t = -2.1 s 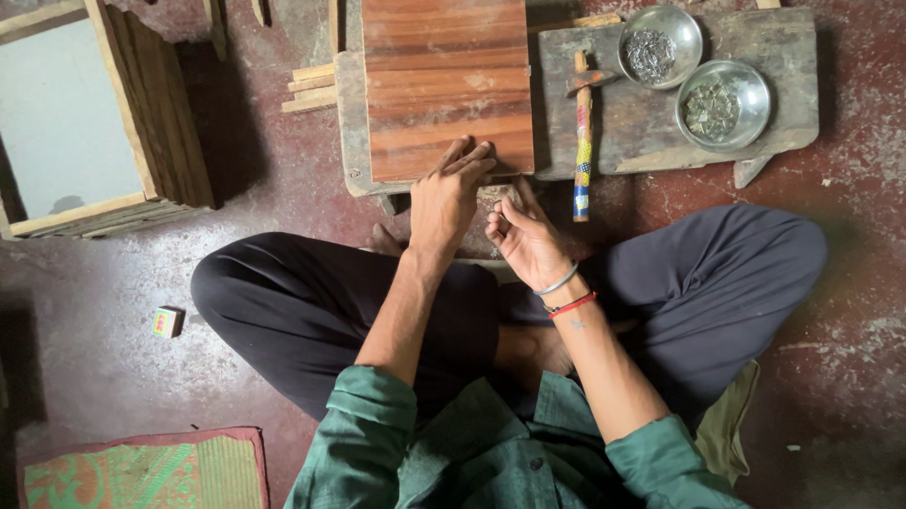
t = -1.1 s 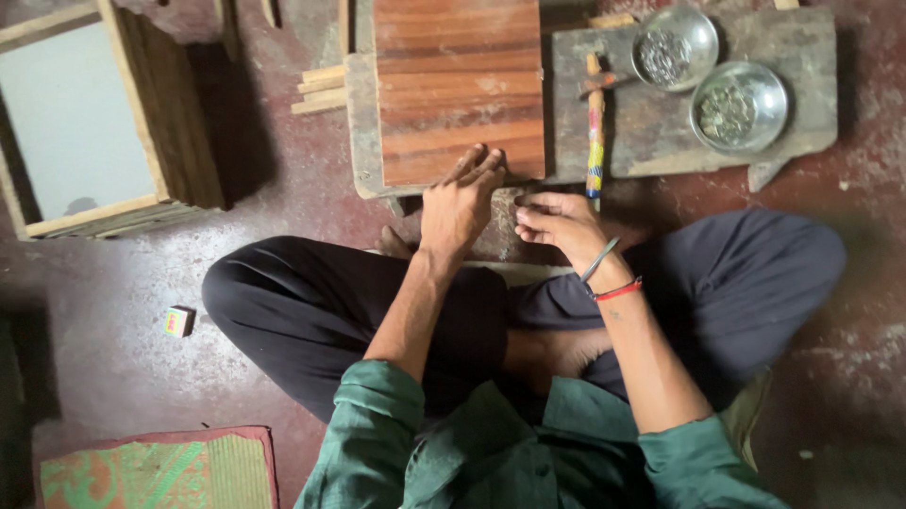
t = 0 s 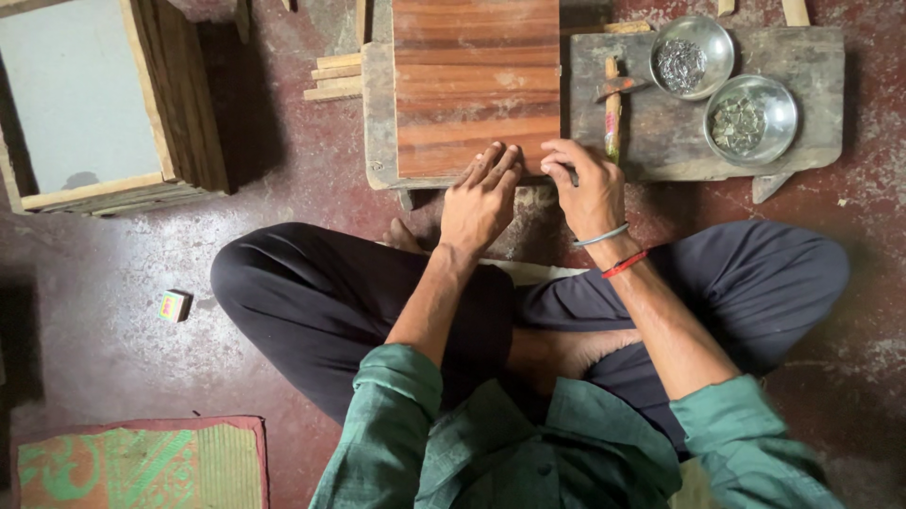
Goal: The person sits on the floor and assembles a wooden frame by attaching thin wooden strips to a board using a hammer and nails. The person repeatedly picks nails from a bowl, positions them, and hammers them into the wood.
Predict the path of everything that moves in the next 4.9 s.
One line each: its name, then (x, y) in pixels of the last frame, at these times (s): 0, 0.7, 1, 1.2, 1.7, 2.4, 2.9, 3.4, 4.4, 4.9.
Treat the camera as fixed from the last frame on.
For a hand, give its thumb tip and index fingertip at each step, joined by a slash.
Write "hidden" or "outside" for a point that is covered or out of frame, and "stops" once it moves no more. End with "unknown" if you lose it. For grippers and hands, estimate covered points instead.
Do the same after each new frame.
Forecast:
hammer: (613, 124) (613, 124) (613, 124) (613, 124) (613, 124) (613, 124) (613, 124) (613, 124) (613, 124) (598, 161)
left hand: (507, 179)/(515, 164) (521, 179)/(522, 168) (522, 177)/(520, 164) (524, 180)/(520, 162) (517, 175)/(514, 170) (536, 174)/(531, 167) (537, 179)/(535, 167) (543, 178)/(540, 168) (537, 179)/(529, 185) (535, 179)/(527, 186)
right hand: (549, 162)/(548, 143) (537, 164)/(545, 128) (532, 166)/(541, 127) (533, 161)/(547, 118) (530, 163)/(536, 135) (563, 193)/(550, 174) (558, 184)/(547, 163) (556, 184)/(546, 164) (598, 156)/(641, 119) (600, 180)/(603, 151)

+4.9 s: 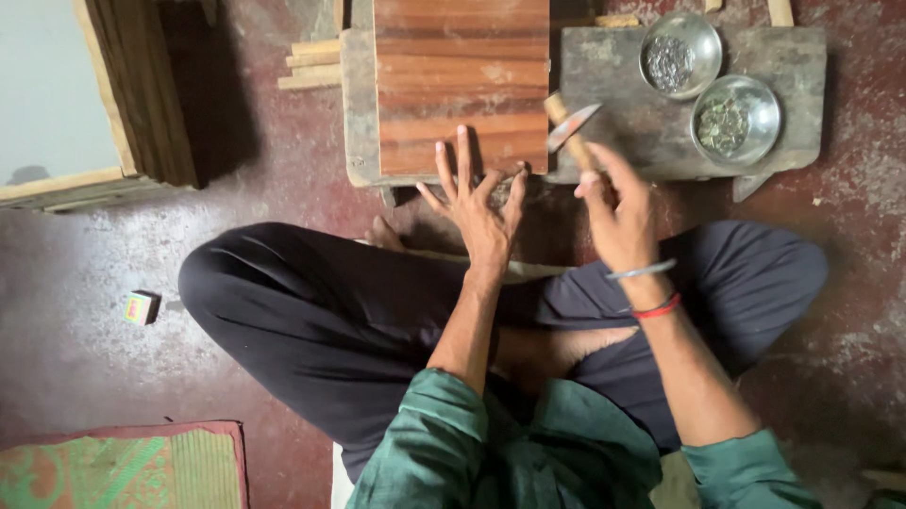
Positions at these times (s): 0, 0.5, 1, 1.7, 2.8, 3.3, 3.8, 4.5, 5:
hammer: (586, 163) (556, 187) (556, 192) (558, 196) (581, 162) (586, 175) (551, 195) (558, 185) (616, 128)
left hand: (520, 178)/(512, 184) (521, 177)/(510, 183) (522, 177)/(513, 182) (521, 180)/(511, 181) (497, 188)/(493, 148) (495, 185)/(493, 146) (492, 185)/(492, 148) (494, 190)/(494, 149) (491, 196)/(484, 146)
right hand: (587, 180)/(589, 151) (558, 199)/(562, 167) (556, 199)/(559, 167) (556, 205)/(557, 172) (586, 192)/(593, 158) (584, 193)/(595, 162) (546, 194)/(546, 162) (561, 197)/(561, 168) (611, 149)/(623, 108)

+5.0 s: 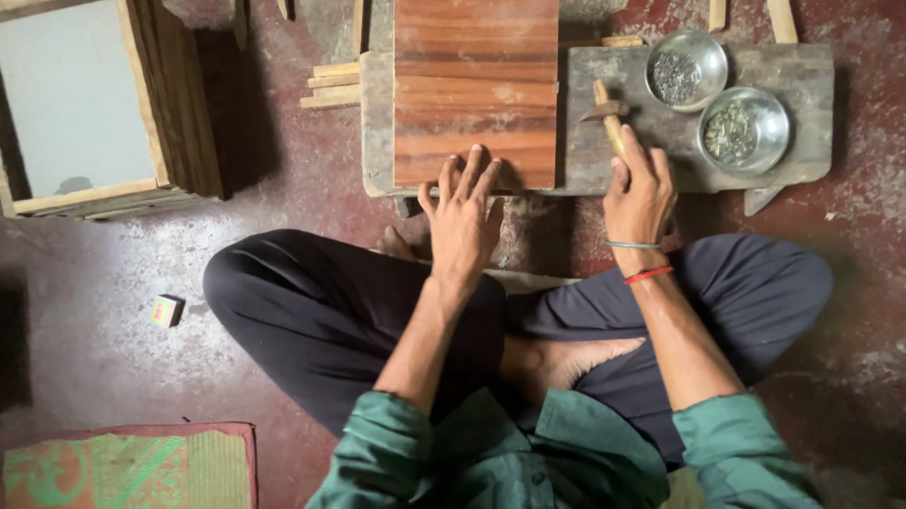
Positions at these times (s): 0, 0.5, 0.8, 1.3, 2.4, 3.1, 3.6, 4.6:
small nail: hidden hidden hidden hidden (707, 51) (491, 167) (493, 170) (496, 173)
left hand: (498, 207)/(492, 159) (416, 158)/(382, 124) (430, 167)/(397, 133) (462, 190)/(467, 156) (463, 191)/(471, 158) (473, 184)/(479, 170) (492, 188)/(488, 170) (495, 180)/(484, 171)
right hand: (616, 164)/(626, 125) (670, 88)/(677, 71) (672, 71)/(666, 63) (699, 68)/(698, 65) (711, 53)/(712, 37) (497, 162)/(499, 139) (498, 170)/(499, 132) (503, 175)/(506, 138)

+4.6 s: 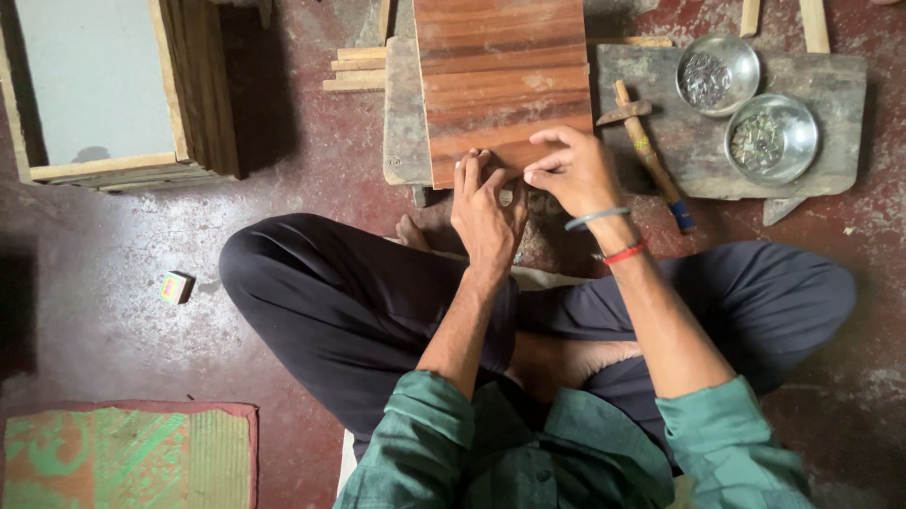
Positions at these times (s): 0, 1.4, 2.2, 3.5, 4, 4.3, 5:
hammer: (650, 156) (559, 200) (561, 194) (588, 179) (564, 190) (572, 179) (551, 201)
right hand: (527, 178)/(532, 140) (562, 209)/(561, 178) (562, 206)/(563, 173) (594, 202)/(597, 167) (573, 209)/(571, 175) (579, 202)/(579, 168) (554, 207)/(547, 170)

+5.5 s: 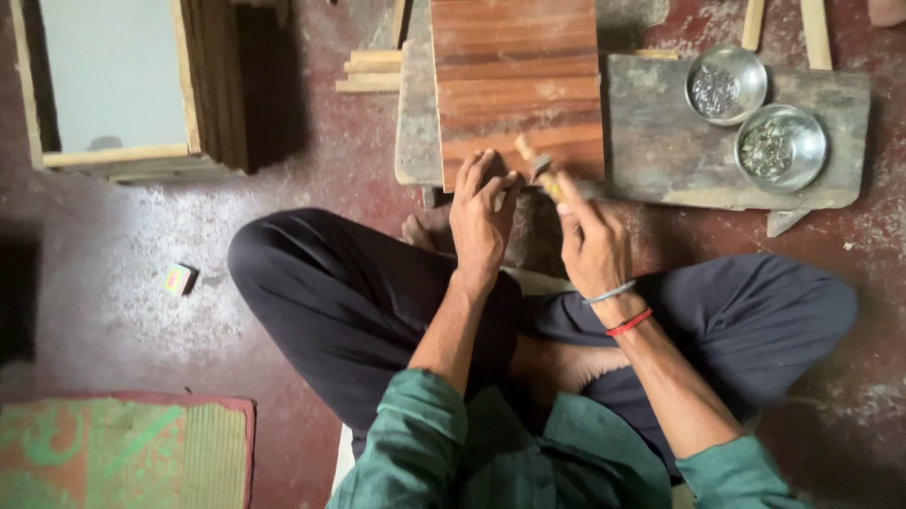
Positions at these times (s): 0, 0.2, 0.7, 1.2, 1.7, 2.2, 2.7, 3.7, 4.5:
wood-grain board with frame strips: (518, 88) (520, 88) (518, 89) (517, 88) (522, 94) (522, 94) (507, 101) (499, 128) (540, 139)
hammer: (559, 195) (577, 190) (561, 194) (562, 184) (622, 179) (675, 167) (692, 171) stops
left hand: (515, 182)/(511, 173) (515, 190)/(513, 174) (515, 186)/(510, 173) (513, 187)/(512, 175) (502, 200)/(513, 182) (491, 208)/(478, 203) (466, 196)/(464, 202) (375, 113)/(387, 114) (501, 120)/(520, 100)
right hand: (565, 208)/(562, 173) (582, 206)/(585, 173) (562, 199)/(559, 165) (573, 206)/(570, 172) (628, 191)/(636, 157) (668, 185)/(685, 155) (582, 178)/(598, 151) (532, 211)/(529, 217) (584, 184)/(575, 167)

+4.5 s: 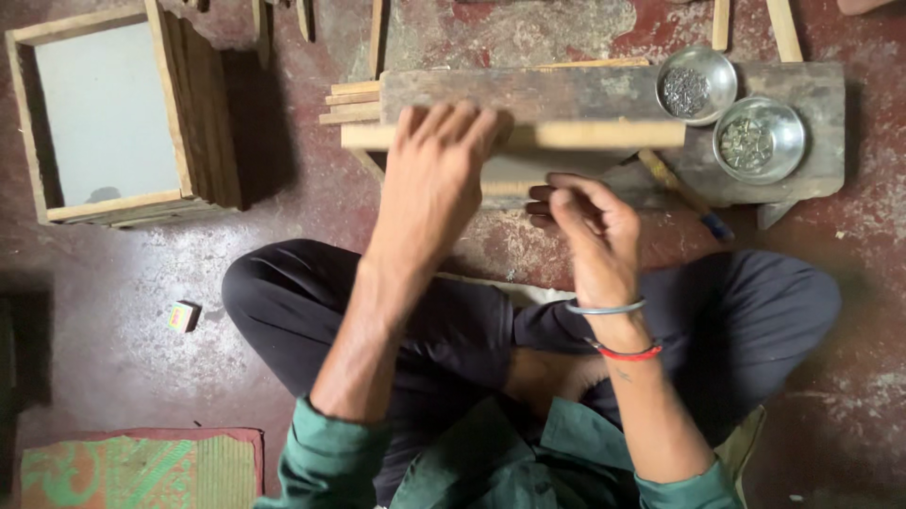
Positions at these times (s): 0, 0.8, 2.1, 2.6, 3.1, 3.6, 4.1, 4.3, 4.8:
wood-grain board with frame strips: (512, 156) (481, 157) (492, 177) (488, 180) (490, 173) (486, 140) (488, 134) (486, 135) (470, 120)
left hand: (475, 140)/(492, 120) (464, 86)/(475, 65) (511, 251)/(536, 219) (519, 246)/(538, 221) (514, 240)/(534, 215) (503, 207)/(528, 179) (500, 208)/(527, 175) (499, 204)/(531, 177) (501, 103)/(484, 72)
right hand: (557, 196)/(550, 180) (595, 228)/(593, 223) (595, 210)/(590, 208) (593, 218)/(589, 217) (592, 216)/(585, 217) (584, 191)/(579, 191) (595, 210)/(588, 235) (593, 147)/(588, 160) outside

